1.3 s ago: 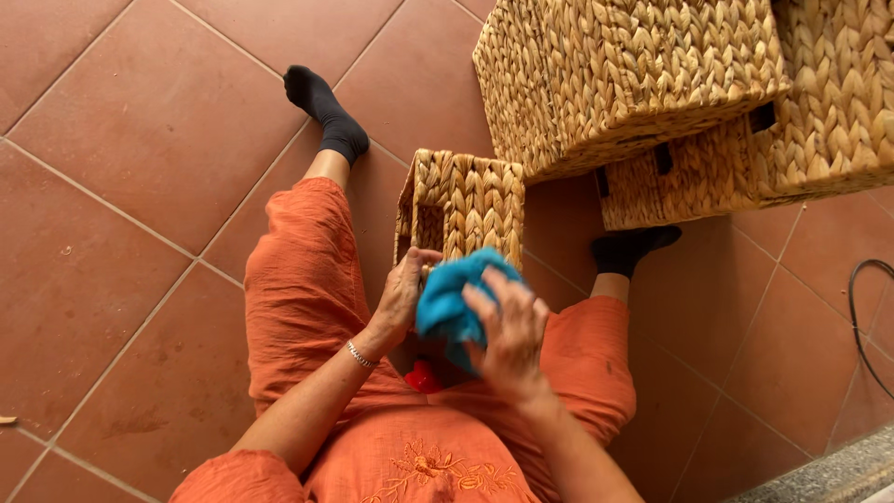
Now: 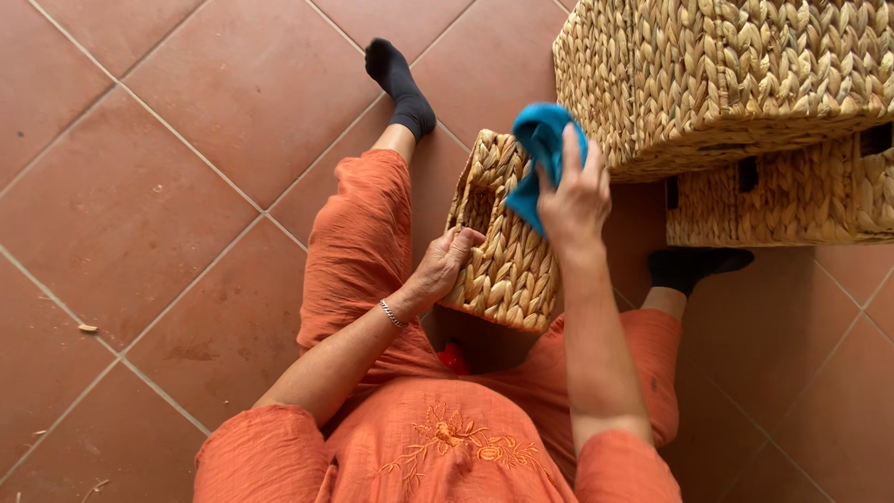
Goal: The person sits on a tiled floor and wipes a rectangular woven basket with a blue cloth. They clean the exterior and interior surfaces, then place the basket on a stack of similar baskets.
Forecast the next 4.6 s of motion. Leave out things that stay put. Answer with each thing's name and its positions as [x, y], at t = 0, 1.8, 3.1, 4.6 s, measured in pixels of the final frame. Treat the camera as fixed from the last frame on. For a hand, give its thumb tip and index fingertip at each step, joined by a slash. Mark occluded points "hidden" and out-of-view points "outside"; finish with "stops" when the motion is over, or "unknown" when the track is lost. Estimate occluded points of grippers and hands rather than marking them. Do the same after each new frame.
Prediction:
small rectangular woven basket: [506, 235] [495, 267] [391, 243] [385, 247]
blue cloth: [545, 156] [516, 224] [464, 252] [494, 289]
left hand: [469, 230]/[485, 241] [445, 267]/[463, 275] [306, 243]/[324, 249] [307, 250]/[322, 252]
right hand: [538, 168]/[570, 129] [526, 218]/[546, 201] [456, 269]/[482, 252] [491, 286]/[516, 275]

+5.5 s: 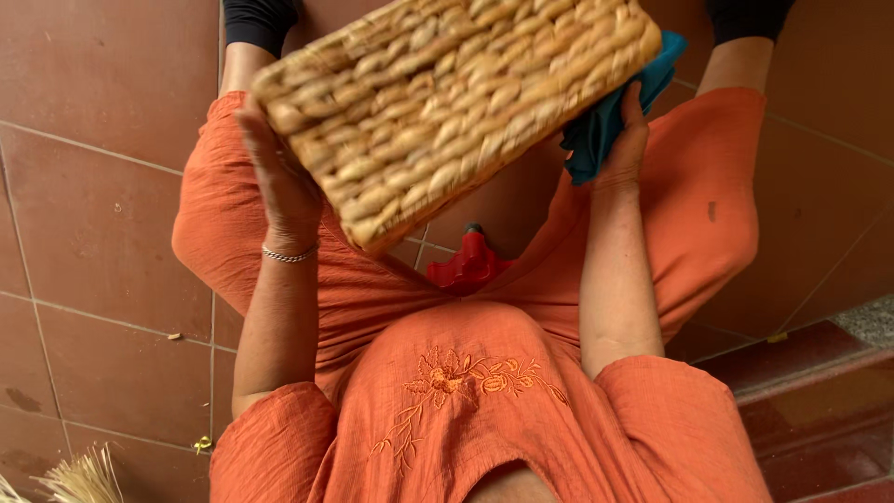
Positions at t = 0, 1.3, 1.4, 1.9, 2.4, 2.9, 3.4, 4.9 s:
small rectangular woven basket: [450, 115] [493, 100] [492, 98] [499, 87] [493, 82] [475, 48] [479, 54] [490, 86]
blue cloth: [615, 115] outside outside [461, 105] [374, 191] outside [490, 4] [527, 20]
left hand: [233, 119]/[278, 93] [346, 114]/[372, 121] [343, 113]/[371, 121] [338, 112]/[367, 113] [328, 113]/[359, 114] [317, 64]/[346, 74] [325, 62]/[358, 71] [340, 105]/[372, 97]
right hand: [638, 83]/[605, 65] outside outside [498, 106]/[485, 71] [405, 192]/[387, 166] [486, 20]/outside [499, 20]/outside [546, 43]/outside

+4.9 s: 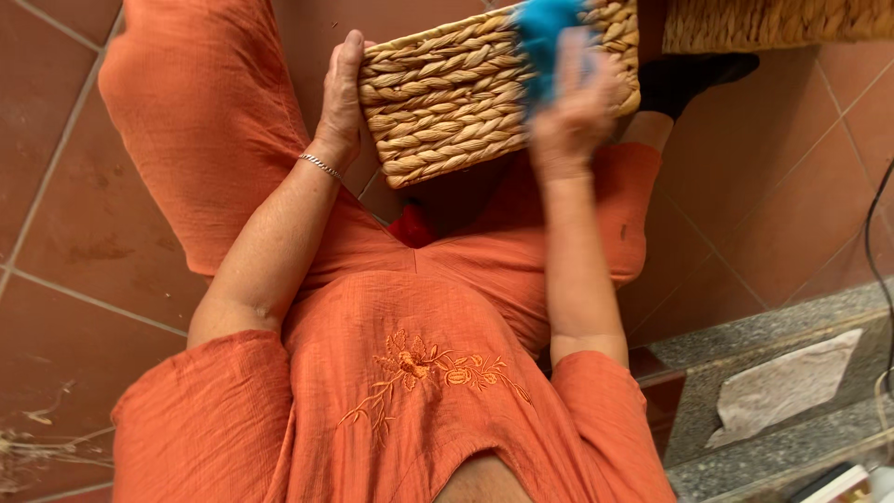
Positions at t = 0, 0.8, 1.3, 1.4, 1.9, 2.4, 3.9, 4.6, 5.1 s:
small rectangular woven basket: [496, 87] [498, 80] [510, 96] [507, 101] [503, 132] [489, 120] [488, 130] [493, 131] [497, 137]
blue cloth: [549, 45] [553, 74] [430, 129] [425, 146] [664, 127] [616, 174] [610, 191] [612, 192] [603, 201]
left hand: [352, 37]/[375, 46] [355, 31]/[378, 44] [380, 116]/[384, 114] [384, 127]/[385, 122] [398, 136]/[407, 146] [368, 127]/[381, 128] [505, 178]/[531, 159] [506, 174]/[519, 157] [518, 167]/[514, 163]
right hand: [552, 72]/[580, 28] [550, 94]/[584, 50] [446, 143]/[448, 107] [426, 168]/[434, 131] [667, 122]/[684, 113] [617, 178]/[610, 164] [580, 195]/[594, 189] stops

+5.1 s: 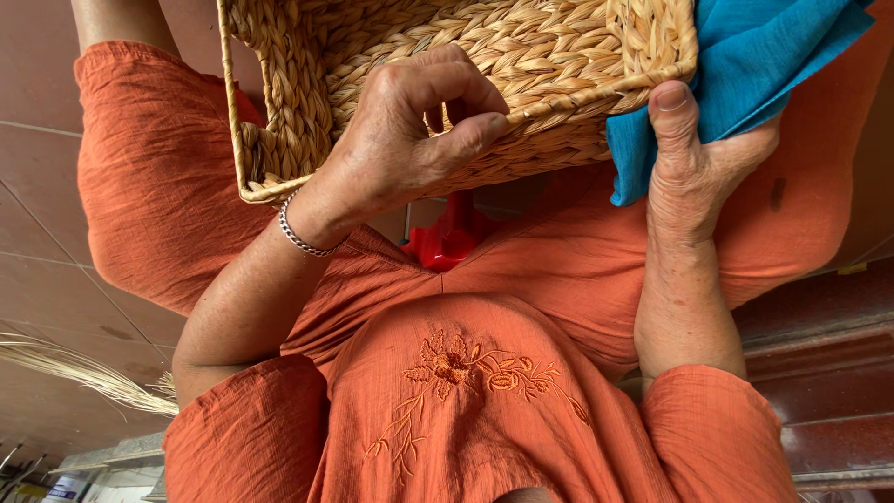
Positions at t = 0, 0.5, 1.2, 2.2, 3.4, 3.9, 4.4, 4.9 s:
small rectangular woven basket: [461, 70] [472, 84] [474, 79] [457, 54] [439, 12] outside outside outside
blue cloth: [747, 77] [744, 82] [740, 67] [750, 38] outside outside outside [625, 53]
left hand: [500, 121]/[494, 115] [485, 118]/[497, 108] [486, 110]/[491, 104] [396, 168]/[394, 151] [264, 25]/[254, 8] [244, 52]/[286, 36] [285, 42]/[307, 39] [281, 16]/[324, 24]
right hand: [664, 98]/[741, 31] [662, 106]/[737, 37] [664, 101]/[724, 47] [681, 91]/[731, 43] [613, 8]/outside outside outside [609, 82]/outside

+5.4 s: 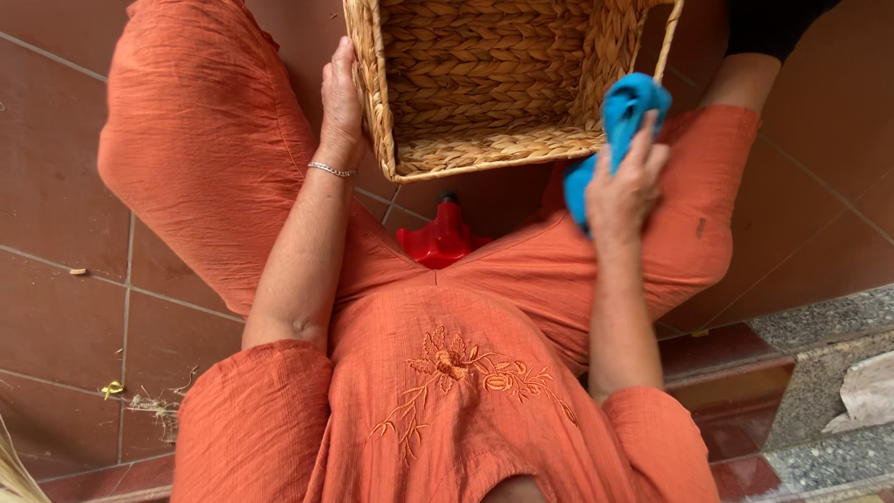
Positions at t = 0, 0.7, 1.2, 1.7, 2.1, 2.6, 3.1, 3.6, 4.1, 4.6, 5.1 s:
small rectangular woven basket: [500, 77] [513, 48] [495, 51] [495, 55] [534, 32] [531, 66] [534, 44] [525, 50] [524, 51] [532, 33] [524, 50]
blue cloth: [623, 129] [580, 165] outside [680, 1] [782, 58] [726, 44] [346, 138] outside [548, 2] [350, 109] outside
left hand: [346, 37]/[363, 49] [362, 44]/[397, 51] [342, 37]/[365, 34] [366, 43]/outside [380, 126]/[341, 59] [430, 146]/[366, 83] [389, 133]/[398, 94] [418, 143]/[422, 104] [420, 151]/[366, 86] [422, 131]/[399, 85] [425, 145]/[384, 74]
right hand: [599, 149]/[647, 114] [582, 179]/[591, 131] outside outside [765, 69]/[760, 43] [691, 50]/[770, 9] [363, 159]/[336, 125] [630, 47]/outside [590, 46]/outside [359, 138]/[332, 102] [703, 25]/outside

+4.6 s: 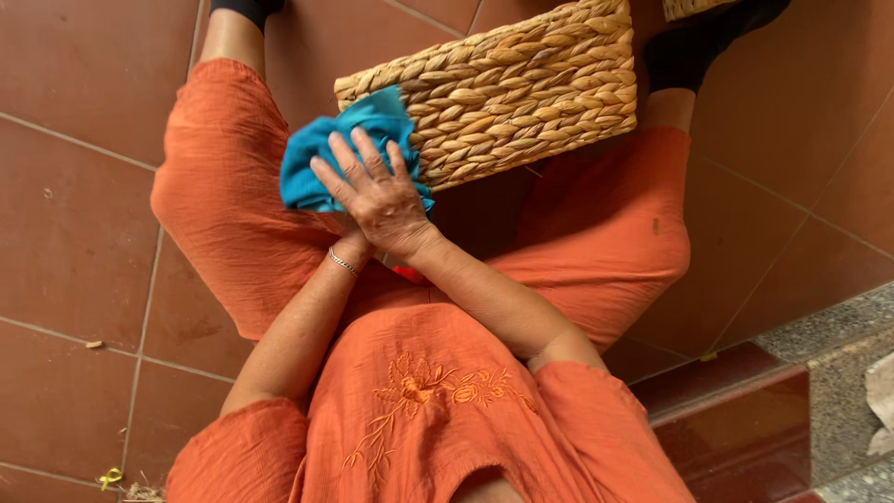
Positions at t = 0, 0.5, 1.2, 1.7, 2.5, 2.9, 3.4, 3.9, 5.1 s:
small rectangular woven basket: [489, 95] [483, 106] [486, 112] [490, 113] [468, 133] [467, 126] [471, 125] [478, 123] [459, 110]
blue cloth: [342, 156] [616, 48] [539, 74] [652, 90] [617, 151] [605, 125] [360, 146] [522, 74] [604, 134]
left hand: [408, 182]/[385, 145] [410, 191]/[371, 135] [402, 200]/[355, 143] [329, 127]/[345, 114] [364, 156]/[338, 149] [385, 155]/[363, 142] [350, 153]/[378, 153] [358, 151]/[381, 154] [355, 147]/[372, 146]
right hand: [351, 180]/[327, 151] [619, 70]/[644, 13] [563, 90]/[555, 48] [661, 58]/[660, 44] [618, 140]/[618, 135] [594, 119]/[621, 103] [380, 160]/[355, 134] [509, 101]/[526, 58] [597, 113]/[590, 121]

